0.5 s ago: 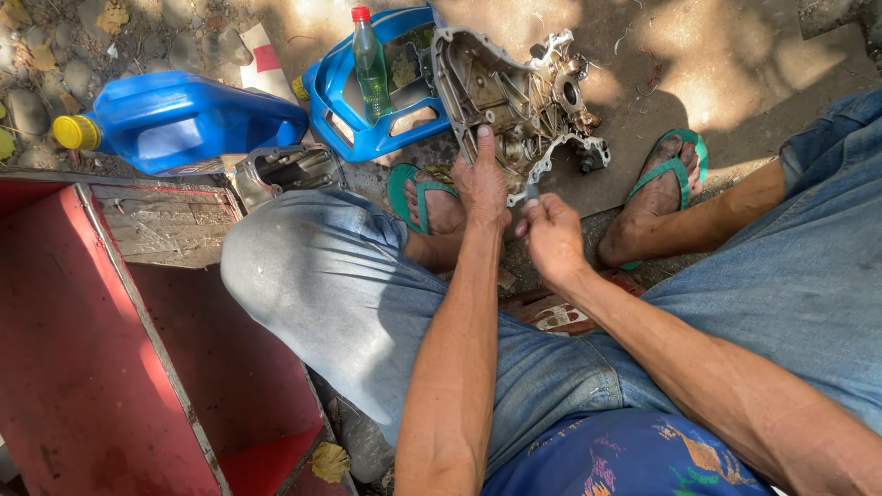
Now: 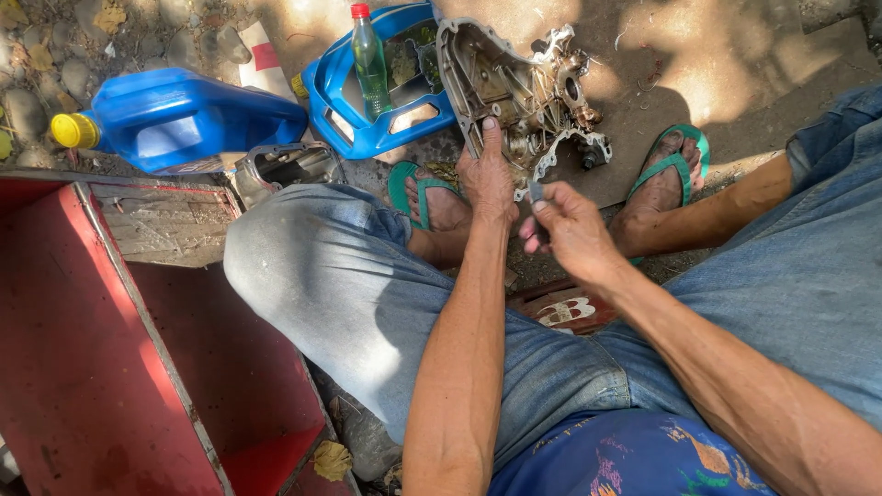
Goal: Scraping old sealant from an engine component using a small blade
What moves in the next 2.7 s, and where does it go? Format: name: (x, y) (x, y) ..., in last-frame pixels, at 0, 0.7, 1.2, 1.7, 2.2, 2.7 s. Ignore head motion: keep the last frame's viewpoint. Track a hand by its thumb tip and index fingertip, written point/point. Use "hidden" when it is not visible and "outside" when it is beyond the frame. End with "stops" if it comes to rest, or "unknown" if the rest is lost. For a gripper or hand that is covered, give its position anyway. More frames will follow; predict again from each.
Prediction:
left hand: (492, 116)/(480, 127) (491, 118)/(487, 129) (492, 116)/(485, 133) (489, 120)/(482, 136) (494, 120)/(487, 134) (496, 127)/(494, 140)
right hand: (537, 196)/(522, 201) (550, 182)/(548, 183) (548, 184)/(548, 179) (548, 178)/(545, 176) (534, 188)/(538, 190) (541, 190)/(540, 186)

